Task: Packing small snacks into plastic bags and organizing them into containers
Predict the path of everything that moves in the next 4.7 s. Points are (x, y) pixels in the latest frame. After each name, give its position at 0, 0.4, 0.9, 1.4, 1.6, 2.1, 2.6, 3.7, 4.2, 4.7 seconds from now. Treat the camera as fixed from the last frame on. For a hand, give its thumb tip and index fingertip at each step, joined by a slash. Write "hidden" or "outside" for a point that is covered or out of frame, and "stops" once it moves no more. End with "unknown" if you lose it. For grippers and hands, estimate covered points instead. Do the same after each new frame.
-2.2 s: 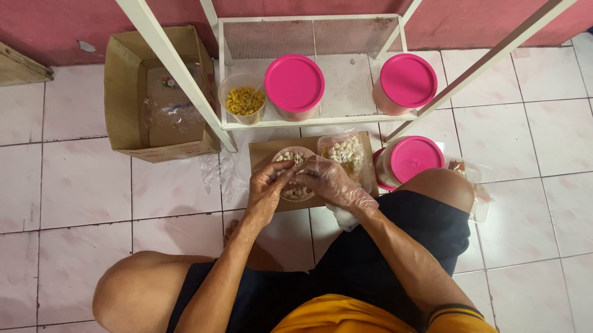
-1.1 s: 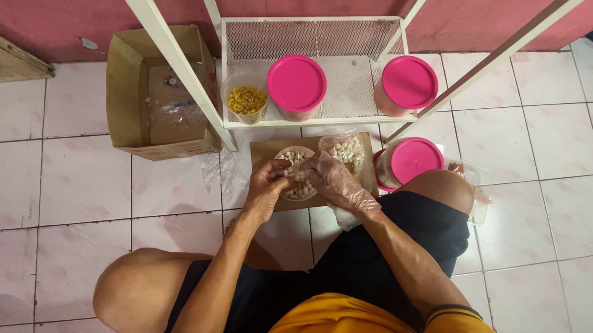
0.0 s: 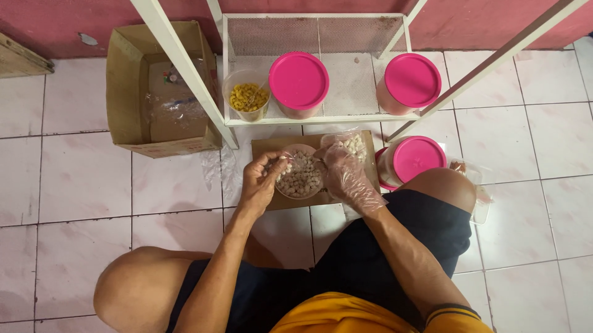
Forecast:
right hand: (315, 154)/(315, 153) (297, 162)/(301, 163) (305, 157)/(303, 145) (315, 155)/(309, 153) (311, 154)/(311, 148) (314, 154)/(311, 144) (318, 152)/(316, 143) (307, 156)/(305, 150) (307, 161)/(303, 158) (310, 160)/(304, 153)

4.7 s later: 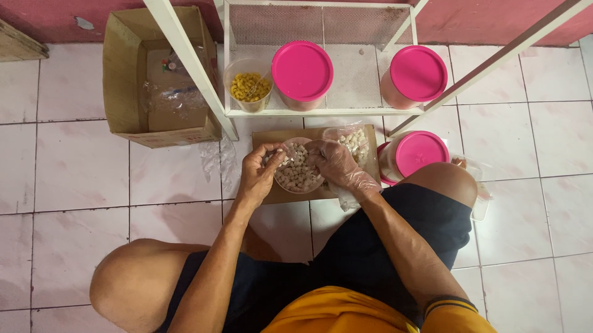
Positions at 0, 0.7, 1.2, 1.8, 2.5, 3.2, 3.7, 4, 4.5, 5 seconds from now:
clear plastic snack bag: (295, 154) (305, 154) (309, 154) (310, 155) (308, 156) stops
left hand: (284, 153)/(285, 147) (294, 157)/(295, 149) (299, 159)/(301, 148) (301, 162)/(301, 150) (295, 158)/(298, 150) (291, 154)/(296, 151) (296, 156)/(294, 150) (298, 154)/(296, 150) (307, 153)/(306, 157) (305, 152)/(306, 157)
right hand: (312, 153)/(305, 146) (334, 131)/(334, 120) (333, 131)/(334, 122) (331, 135)/(332, 127) (324, 138)/(326, 130) (322, 140)/(323, 133) (317, 152)/(315, 150) (318, 146)/(316, 146) (315, 156)/(311, 156) (300, 162)/(305, 155)

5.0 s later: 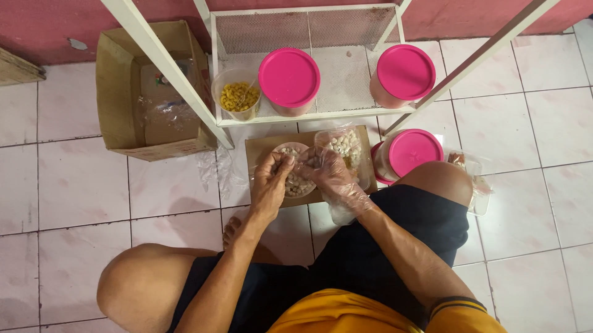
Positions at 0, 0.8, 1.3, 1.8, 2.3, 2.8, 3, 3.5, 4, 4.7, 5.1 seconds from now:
clear plastic snack bag: (296, 164) (294, 167) (291, 171) (290, 175) (290, 175) (292, 173) (296, 172) (313, 173) (321, 173) (283, 161) hidden
left hand: (293, 157)/(295, 163) (292, 164)/(286, 160) (288, 170)/(278, 160) (289, 169)/(273, 161) (291, 171)/(276, 162) (287, 165)/(277, 160) (296, 166)/(283, 159) (312, 164)/(295, 156) (326, 165)/(316, 157) (288, 148)/(281, 142) (268, 164)/(261, 158)
right hand: (290, 167)/(295, 160) (294, 164)/(295, 165) (289, 168)/(290, 170) (294, 164)/(293, 166) (293, 170)/(293, 171) (288, 168)/(289, 164) (290, 168)/(291, 166) (325, 164)/(327, 155) (325, 167)/(328, 160) (368, 152)/(370, 143) (323, 179)/(322, 171)

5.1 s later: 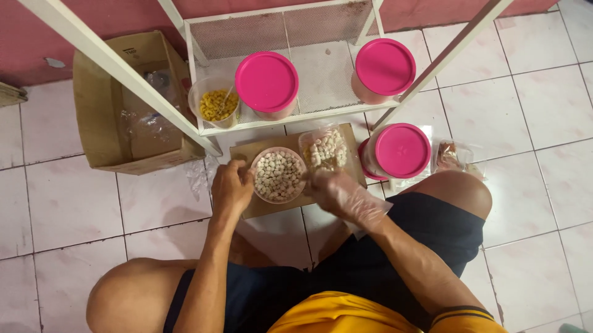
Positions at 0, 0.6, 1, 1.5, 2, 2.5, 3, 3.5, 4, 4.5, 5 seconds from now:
round pink lid: (403, 150) (403, 150) (403, 150) (403, 148) (406, 128) (277, 179) stops
left hand: (252, 171)/(244, 165) (252, 176)/(256, 173) (251, 175)/(255, 173) (250, 174)/(254, 171) (250, 175)/(255, 169) (247, 158)/(253, 169) (254, 174)/(251, 169) (255, 174)/(248, 171) (254, 174)/(248, 172) (251, 173)/(244, 172) (256, 171)/(248, 173)
right hand: (307, 183)/(305, 175) (300, 182)/(307, 184) (341, 155)/(339, 149) (375, 160)/(391, 164) (396, 148)/(399, 151) (290, 203)/(294, 206) (291, 197)/(291, 191) (285, 198)/(292, 187) (301, 168)/(305, 160) (299, 169)/(307, 165) (299, 172)/(304, 170)

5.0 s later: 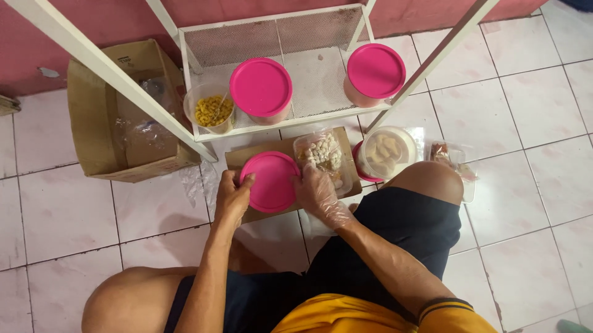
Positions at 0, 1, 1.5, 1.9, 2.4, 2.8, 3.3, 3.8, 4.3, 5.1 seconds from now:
round pink container of white snacks: (271, 183) (271, 184) (272, 181) (301, 168) (340, 101) (324, 90) stops
round pink lid: (271, 181) (272, 182) (273, 177) (303, 164) (342, 94) (325, 82) stops
small clear packet of white snacks: hidden hidden hidden hidden hidden hidden (323, 142) (323, 142) (325, 149) (313, 161)
left hand: (251, 175)/(244, 177) (265, 178)/(254, 171) (265, 174)/(249, 167) (292, 160)/(275, 154) (300, 143)/(271, 131) (285, 143)/(263, 136) (292, 147)/(268, 138) (295, 153)/(277, 143) (312, 180)/(303, 170) (296, 179)/(290, 149)
right hand: (294, 175)/(299, 173) (292, 184)/(301, 185) (292, 169)/(298, 167) (301, 152)/(308, 139) (353, 91)/(362, 100) (332, 85)/(335, 98) (332, 81)/(335, 93) (338, 101)/(346, 109) (332, 159)/(331, 134) (321, 170)/(305, 142)

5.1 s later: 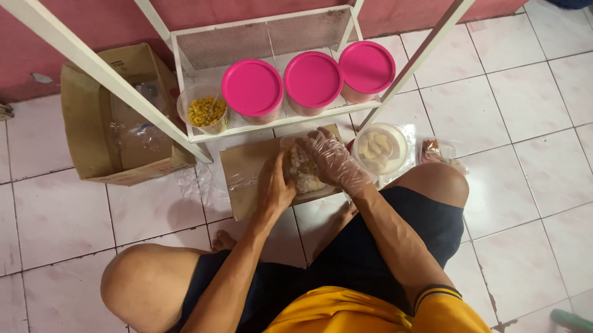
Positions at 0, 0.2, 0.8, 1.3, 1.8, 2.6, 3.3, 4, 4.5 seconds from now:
round pink lid: (313, 80) (313, 80) (313, 80) (313, 80) (313, 80) (313, 80) (314, 79) (285, 40) (257, 89)
small clear packet of white snacks: (306, 159) (306, 158) (310, 160) (312, 157) (312, 153) (307, 151) (313, 152) (341, 83) (315, 87)
left hand: (290, 178)/(284, 148) (296, 176)/(295, 155) (294, 170)/(287, 151) (308, 177)/(307, 164) (298, 164)/(298, 157) (299, 167)/(298, 160) (321, 110)/(317, 108) (280, 69)/(282, 60) (247, 118)/(245, 109)
right hand: (315, 168)/(298, 142) (314, 163)/(306, 138) (315, 145)/(317, 140) (323, 158)/(321, 153) (331, 151)/(326, 146) (316, 154)/(315, 143) (314, 156)/(317, 147) (350, 85)/(353, 86) (306, 111)/(326, 94)

